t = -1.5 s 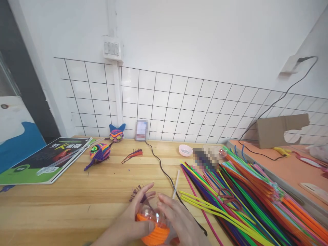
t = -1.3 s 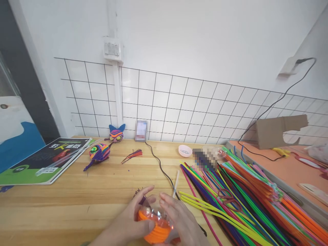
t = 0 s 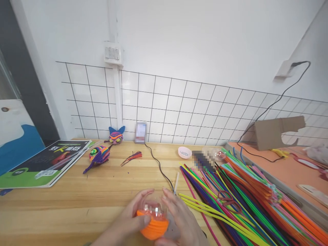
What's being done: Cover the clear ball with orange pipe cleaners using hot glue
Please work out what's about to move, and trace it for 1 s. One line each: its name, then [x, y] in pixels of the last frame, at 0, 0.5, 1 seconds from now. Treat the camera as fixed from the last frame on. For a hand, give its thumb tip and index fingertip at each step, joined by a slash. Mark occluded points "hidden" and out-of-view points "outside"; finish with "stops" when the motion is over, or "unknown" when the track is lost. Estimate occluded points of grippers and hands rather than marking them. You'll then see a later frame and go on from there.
clear ball half covered in orange pipe cleaners: [153, 217] [137, 192] [131, 187]
left hand: [149, 215]/[153, 192] [133, 183]/[137, 177] [130, 182]/[133, 172]
right hand: [158, 244]/[164, 198] [187, 189]/[184, 177] [178, 191]/[180, 198]

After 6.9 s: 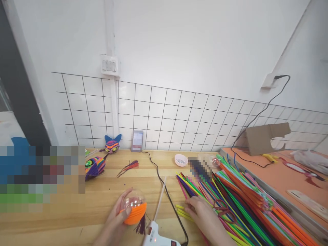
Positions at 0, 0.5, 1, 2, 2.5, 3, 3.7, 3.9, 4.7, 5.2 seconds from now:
clear ball half covered in orange pipe cleaners: [133, 208] [133, 207] [132, 205] [132, 206] [114, 182] [113, 215] [133, 204] [136, 201] [131, 204] [138, 213]
yellow pipe cleaner: [227, 232] [227, 232] [227, 232] [227, 232] [227, 232] [213, 221] [198, 206] [193, 199] [186, 210] [183, 211]
left hand: [131, 203]/[131, 190] [130, 200]/[130, 188] [128, 199]/[129, 189] [129, 199]/[129, 190] [110, 179]/[114, 170] [108, 207]/[115, 198] [131, 198]/[128, 186] [133, 196]/[131, 186] [128, 204]/[127, 188] [135, 214]/[133, 192]
right hand: [188, 207]/[185, 208] [197, 196]/[192, 196] [222, 194]/[218, 196] [222, 191]/[221, 193] unknown

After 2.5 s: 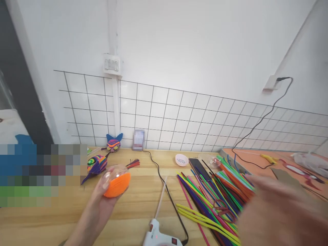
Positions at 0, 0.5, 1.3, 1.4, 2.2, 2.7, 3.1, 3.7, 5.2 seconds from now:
clear ball half covered in orange pipe cleaners: [116, 181] [116, 214] [134, 203] [137, 200] [133, 202] [140, 211] [142, 214] [142, 213] [143, 217]
yellow pipe cleaner: [213, 221] [213, 220] [198, 205] [193, 198] [184, 207] stops
left hand: [112, 179]/[116, 170] [111, 206]/[117, 197] [132, 197]/[129, 186] [134, 195]/[132, 185] [130, 203]/[129, 187] [137, 213]/[134, 191] [139, 217]/[138, 194] [142, 218]/[139, 195] [142, 218]/[140, 196]

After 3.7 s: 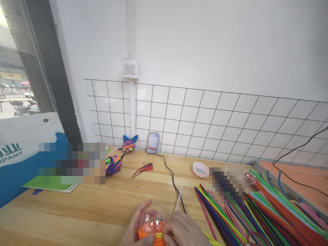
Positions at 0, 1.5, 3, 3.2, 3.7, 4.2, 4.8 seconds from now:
yellow pipe cleaner: [204, 236] [202, 234] [200, 232] [200, 233] [202, 239] [208, 239] [209, 240]
left hand: [151, 234]/[150, 204] [152, 234]/[151, 204] [156, 239]/[152, 205] [157, 238]/[152, 204] [151, 233]/[149, 204] [143, 223]/[151, 206] [143, 222]/[151, 207]

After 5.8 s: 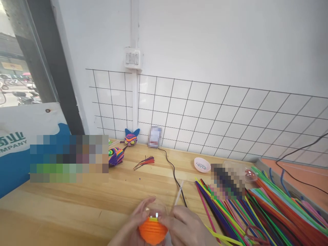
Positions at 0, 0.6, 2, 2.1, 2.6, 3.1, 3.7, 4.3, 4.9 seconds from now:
clear ball half covered in orange pipe cleaners: [152, 222] [153, 225] [149, 221] [149, 220] [146, 219] [148, 216] [153, 215] [156, 219] [159, 206]
yellow pipe cleaner: [209, 232] [206, 230] [192, 228] [192, 227] [190, 226] [192, 220] [204, 208] stops
right hand: [165, 230]/[156, 220] [166, 229]/[159, 223] [170, 219]/[161, 221] [170, 219]/[162, 220] [166, 218]/[162, 221] [180, 212]/[168, 205] [183, 205]/[178, 187] outside/[161, 194] [159, 228]/[164, 194]

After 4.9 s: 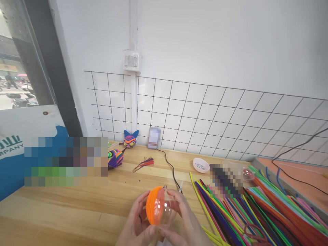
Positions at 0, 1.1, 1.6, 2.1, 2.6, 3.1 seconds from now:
clear ball half covered in orange pipe cleaners: [160, 206] [160, 218] [150, 208] [152, 211] [157, 222] [152, 209]
right hand: [160, 229]/[164, 194] [178, 239]/[162, 197] [170, 208]/[163, 193] [165, 222]/[159, 211] [166, 222]/[165, 224] [181, 204]/[183, 211]

